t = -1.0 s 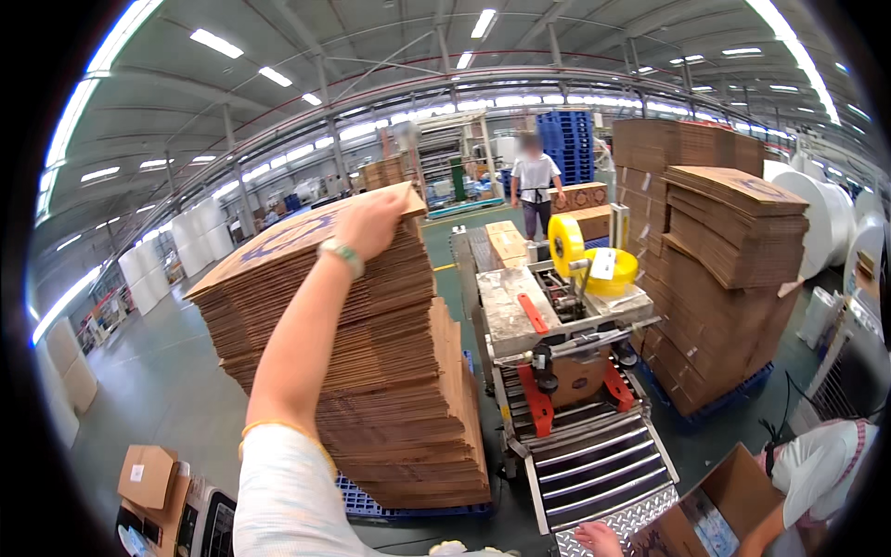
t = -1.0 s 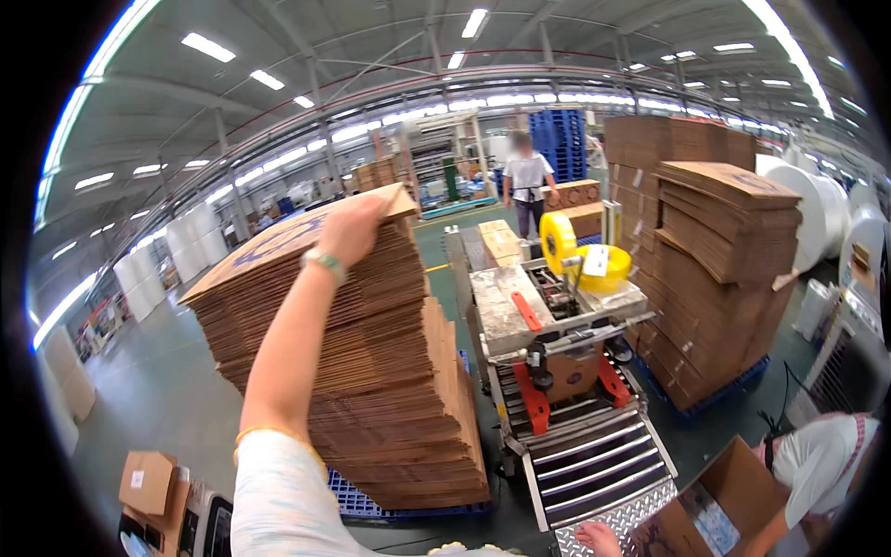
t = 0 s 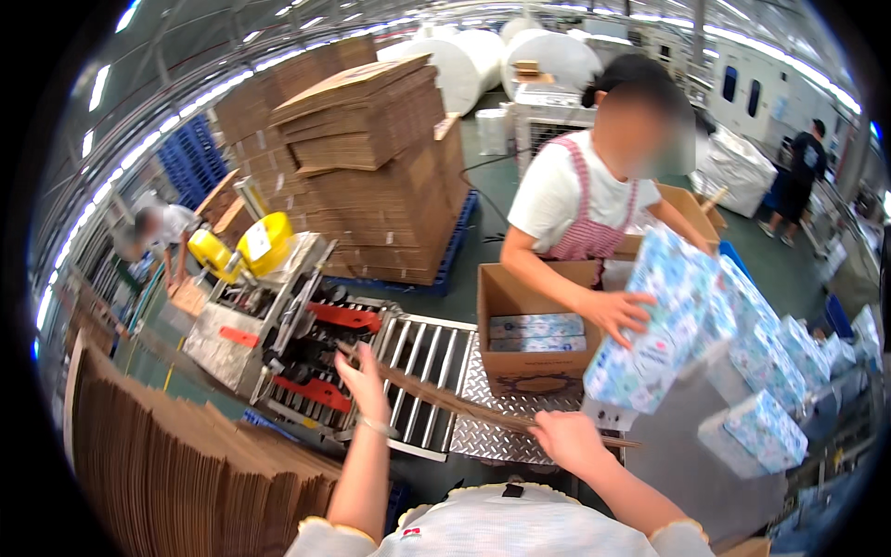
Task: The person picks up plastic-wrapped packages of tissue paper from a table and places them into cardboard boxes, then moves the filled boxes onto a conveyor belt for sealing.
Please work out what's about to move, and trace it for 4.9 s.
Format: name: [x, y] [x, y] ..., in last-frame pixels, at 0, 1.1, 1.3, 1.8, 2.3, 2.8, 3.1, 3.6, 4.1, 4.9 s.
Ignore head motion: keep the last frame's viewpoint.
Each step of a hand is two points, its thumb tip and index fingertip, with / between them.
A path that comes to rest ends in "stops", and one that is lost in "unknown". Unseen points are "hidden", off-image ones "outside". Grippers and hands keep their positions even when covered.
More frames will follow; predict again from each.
brown cardboard box: [459, 407] [538, 427] [529, 440] [511, 428] [528, 405] [532, 424] [524, 425] [545, 431] stops
blue floral tissue pack: [759, 434] [759, 434] [759, 434] [759, 434] [759, 434] [759, 434] [759, 434] [731, 438] [720, 484] [708, 396]
blue floral tissue pack: [766, 369] [766, 369] [766, 369] [766, 369] [766, 369] [766, 369] [766, 369] [779, 381] [750, 400] [555, 425]
left hand: [359, 347]/[337, 344] [533, 457]/[539, 416] [522, 492]/[525, 464] [477, 425]/[476, 391] [484, 399]/[478, 386] [458, 420]/[454, 409] [472, 384]/[466, 364] [749, 384]/[762, 370] [725, 397]/[749, 376] [510, 447]/[519, 417]
right hand: [534, 432]/[546, 429] [586, 468]/[581, 451] [585, 368]/[582, 351] [591, 373]/[589, 367] [480, 426]/[475, 411] [632, 425]/[642, 400] [723, 411]/[726, 391] [727, 466]/[755, 429] [708, 483]/[731, 445] [705, 432]/[741, 395]

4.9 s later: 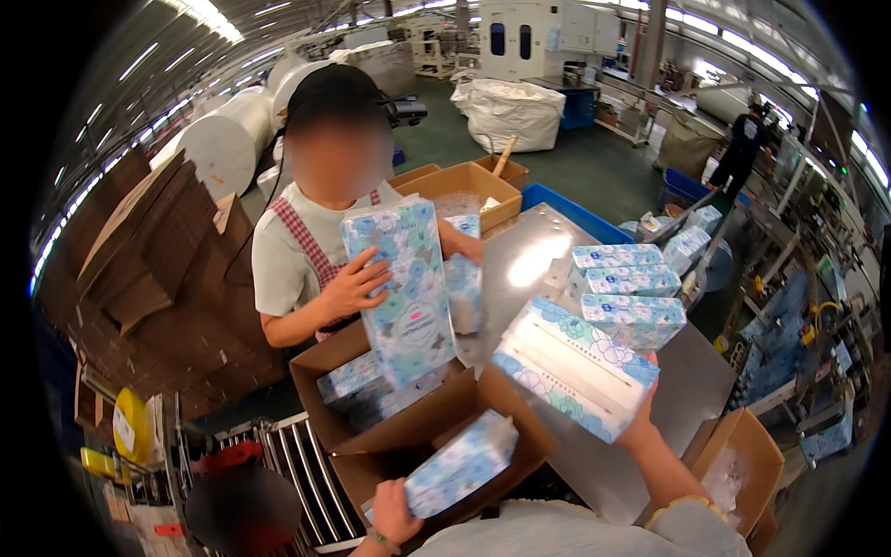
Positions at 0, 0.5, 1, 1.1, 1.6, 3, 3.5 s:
blue floral tissue pack: [574, 369] [458, 464] [485, 449] [485, 449] [485, 449] hidden hidden
blue floral tissue pack: [445, 468] [471, 503] [500, 471] [500, 471] [500, 471] hidden hidden
blue floral tissue pack: [633, 319] [633, 319] [633, 319] [633, 319] [639, 337] [447, 449] [442, 437]
blue floral tissue pack: [631, 281] [631, 281] [606, 290] [603, 293] [566, 332] [485, 495] [485, 485]
left hand: [422, 508]/[407, 481] [454, 525]/[443, 512] [464, 443]/[460, 437] [485, 407]/[489, 404] [556, 368]/[544, 320] [489, 511]/[474, 480] [466, 471]/[451, 446]
right hand: [590, 409]/[610, 353] [450, 480]/[407, 469] [566, 302]/[580, 282] [577, 296]/[589, 279] [611, 340]/[624, 331] [454, 460]/[421, 468] [564, 396]/[558, 384]

